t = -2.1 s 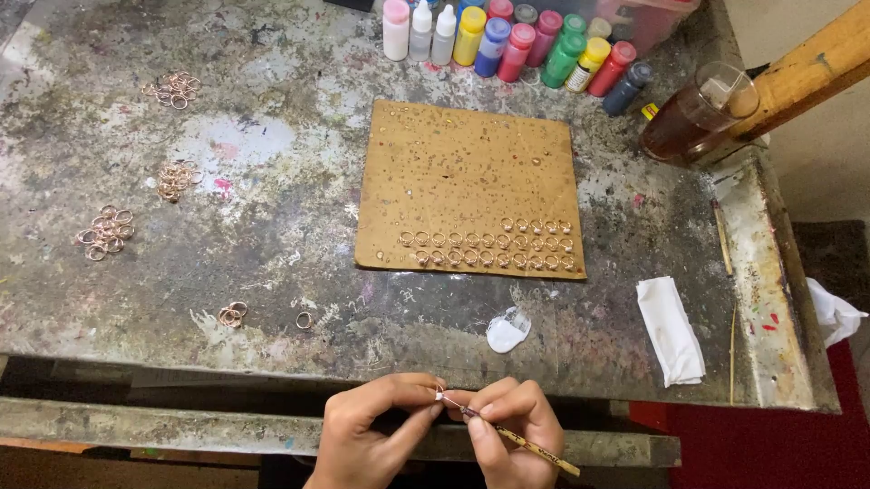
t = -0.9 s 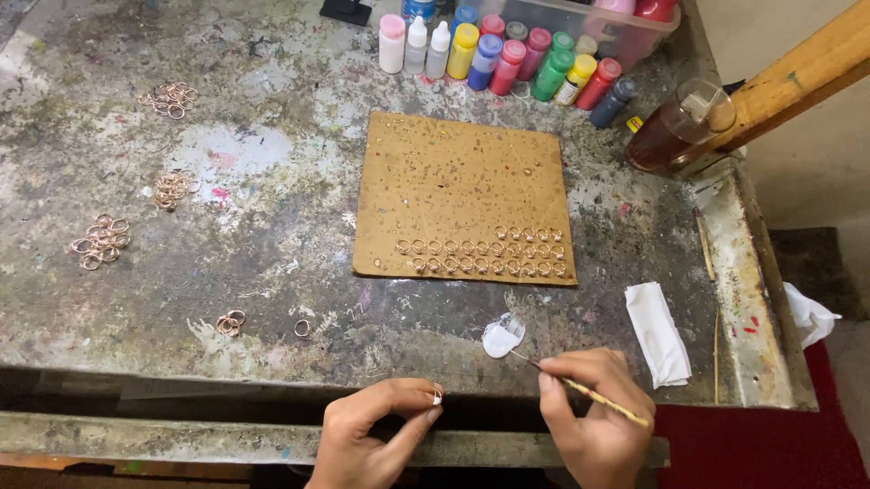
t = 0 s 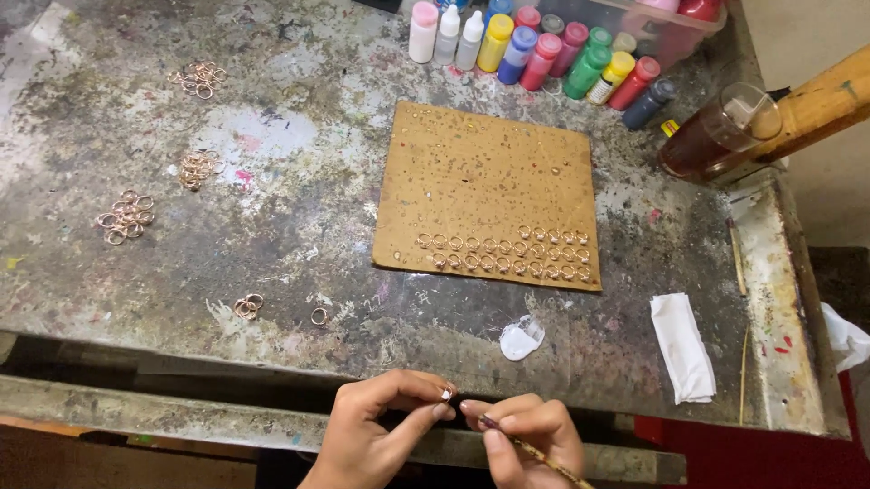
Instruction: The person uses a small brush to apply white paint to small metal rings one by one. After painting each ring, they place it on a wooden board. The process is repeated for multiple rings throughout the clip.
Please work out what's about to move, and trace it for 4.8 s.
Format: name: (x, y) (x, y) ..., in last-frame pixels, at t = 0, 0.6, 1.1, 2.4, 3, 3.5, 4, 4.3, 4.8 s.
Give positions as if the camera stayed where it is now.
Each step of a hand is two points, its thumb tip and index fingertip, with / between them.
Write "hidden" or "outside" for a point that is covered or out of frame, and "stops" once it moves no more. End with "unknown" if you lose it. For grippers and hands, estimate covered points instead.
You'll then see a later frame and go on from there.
thin paintbrush with yellow patterned handle: (530, 450) (514, 448) (520, 445) (515, 447) (514, 445) (514, 445) (523, 445) (542, 462) (569, 462)
small rose-gold metal ring: (447, 393) (447, 395) (446, 396) (443, 402) (443, 402) (444, 402) (444, 401) (443, 407) (484, 308)
left hand: (444, 407)/(444, 405) (441, 408)/(441, 404) (440, 407)/(442, 405) (439, 413)/(435, 414) (439, 414)/(434, 413) (440, 414)/(436, 415) (441, 414)/(439, 415) (442, 420)/(440, 421) (496, 244)/(476, 257)
right hand: (489, 428)/(505, 429) (471, 423)/(489, 429) (484, 424)/(493, 427) (475, 427)/(490, 430) (474, 427)/(488, 430) (477, 427)/(490, 429) (486, 426)/(496, 428) (514, 444)/(524, 442) (525, 438)/(540, 443)

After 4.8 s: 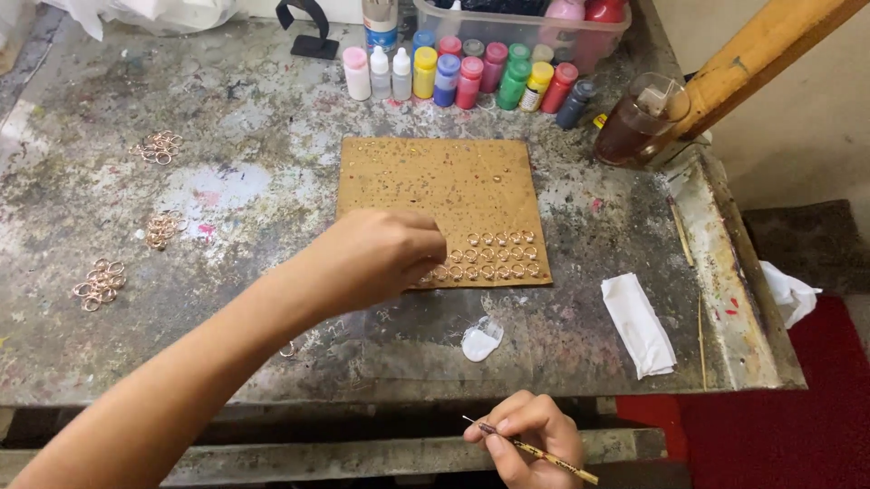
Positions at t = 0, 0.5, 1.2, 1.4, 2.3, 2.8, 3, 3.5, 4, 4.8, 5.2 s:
thin paintbrush with yellow patterned handle: (530, 448) (534, 447) (529, 447) (529, 448) (528, 434) (545, 394) (536, 383) (531, 377) (559, 371) (479, 449) (476, 448)
small rose-gold metal ring: (438, 316) (462, 240) (459, 240) (459, 241) (452, 243) stops
small rose-gold metal ring: (287, 349) (287, 349) (287, 349) (287, 349) (294, 349) (343, 405) (389, 431) (407, 428) (410, 420) stops
left hand: (437, 256)/(420, 270) (460, 241)/(451, 242) (459, 237)/(461, 234) (464, 236)/(463, 232) (280, 371)/(280, 344) (331, 420)/(330, 415) (382, 441)/(380, 445) (400, 436)/(399, 434) (404, 432)/(403, 428) stops
right hand: (489, 432)/(502, 434) (490, 426)/(505, 433) (485, 425)/(499, 431) (485, 424)/(497, 431) (495, 423)/(495, 417) (528, 383)/(525, 382) (516, 374)/(514, 376) (510, 372)/(509, 373) (544, 362)/(544, 360) (447, 440)/(457, 439) (442, 436)/(455, 439)

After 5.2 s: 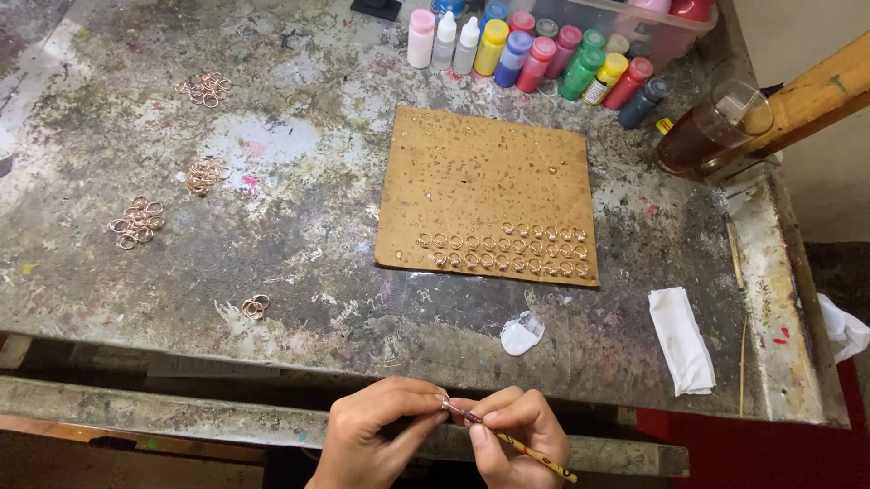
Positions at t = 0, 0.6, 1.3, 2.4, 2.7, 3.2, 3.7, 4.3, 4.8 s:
thin paintbrush with yellow patterned handle: (510, 441) (510, 446) (511, 444) (509, 445) (510, 444) (510, 444) (599, 381) (582, 376) (527, 442)
right hand: (475, 424)/(489, 429) (474, 427)/(488, 432) (477, 427)/(488, 430) (477, 430)/(488, 433) (477, 426)/(490, 428) (476, 427)/(489, 429) (573, 366)/(575, 358) (554, 361)/(553, 361) (500, 428)/(500, 426)

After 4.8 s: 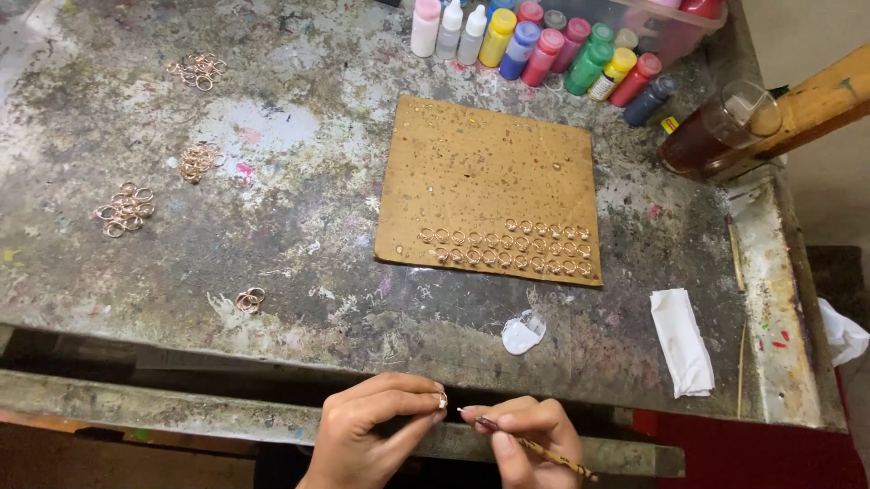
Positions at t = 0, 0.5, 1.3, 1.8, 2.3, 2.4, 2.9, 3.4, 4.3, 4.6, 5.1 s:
thin paintbrush with yellow patterned handle: (527, 444) (509, 441) stops
right hand: (500, 429)/(500, 427) (472, 424)/(483, 427) stops

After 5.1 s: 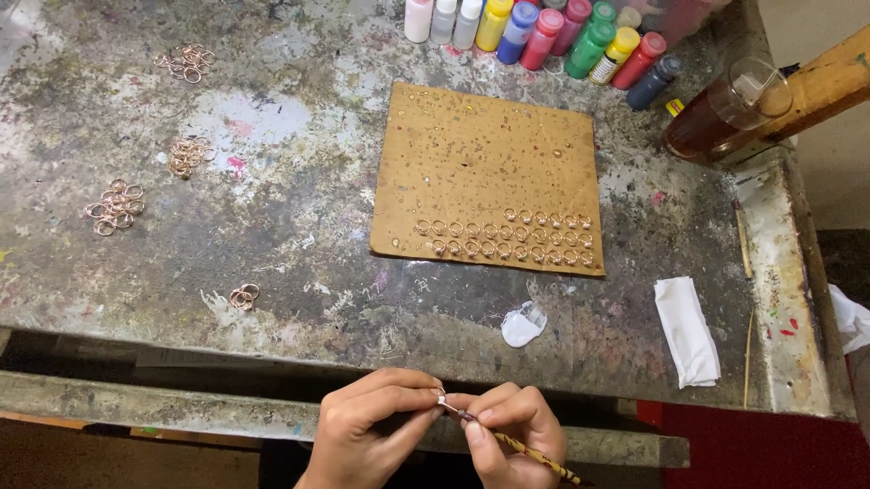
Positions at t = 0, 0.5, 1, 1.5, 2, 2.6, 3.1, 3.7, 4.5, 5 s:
thin paintbrush with yellow patterned handle: (511, 441) (512, 440) (512, 442) (510, 444) (509, 442) (510, 443) (515, 444) (516, 440) (518, 441) (605, 373)
right hand: (471, 423)/(485, 425) (474, 420)/(484, 423) (474, 421)/(485, 423) (472, 420)/(482, 426) (470, 420)/(481, 425) (470, 419)/(483, 425) (476, 422)/(487, 423) (477, 422)/(488, 424) (482, 422)/(492, 422) (567, 352)/(565, 355)

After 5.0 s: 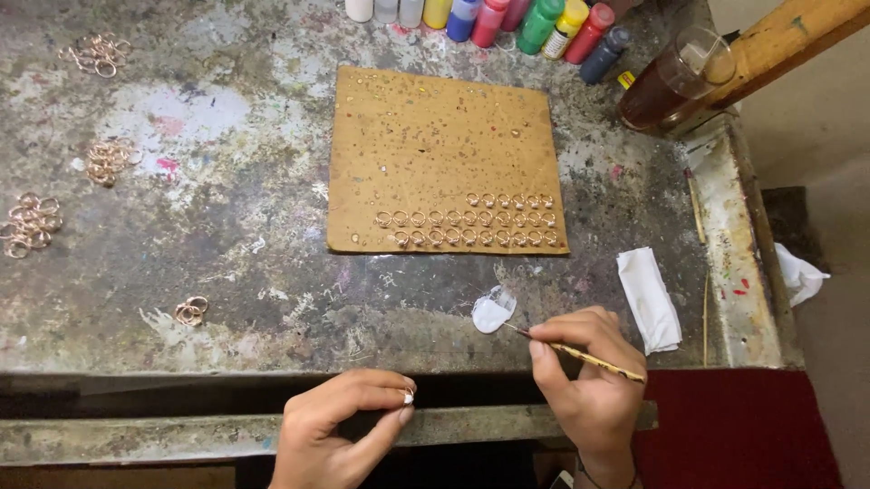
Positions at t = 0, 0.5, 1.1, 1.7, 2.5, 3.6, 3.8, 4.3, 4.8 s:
thin paintbrush with yellow patterned handle: (574, 352) (564, 352) (481, 430) (478, 430) (480, 429) (481, 425) (480, 425) (525, 437) (538, 444)
small rose-gold metal ring: (408, 395) (403, 400) (397, 398) (398, 397) (399, 398) (400, 397) (399, 398) (407, 411) (467, 211)
left hand: (412, 406)/(408, 408) (405, 409)/(403, 408) (396, 411)/(394, 406) (398, 409)/(397, 405) (398, 409)/(396, 405) (397, 406)/(399, 403) (396, 406)/(398, 405) (403, 421)/(407, 416) (456, 218)/(461, 217)
right hand: (536, 335)/(534, 339) (527, 339)/(525, 342) (446, 418)/(458, 419) (442, 419)/(455, 418) (444, 417)/(456, 415) (446, 416)/(459, 413) (444, 416)/(458, 413) (488, 424)/(496, 421) (489, 435)/(504, 439)

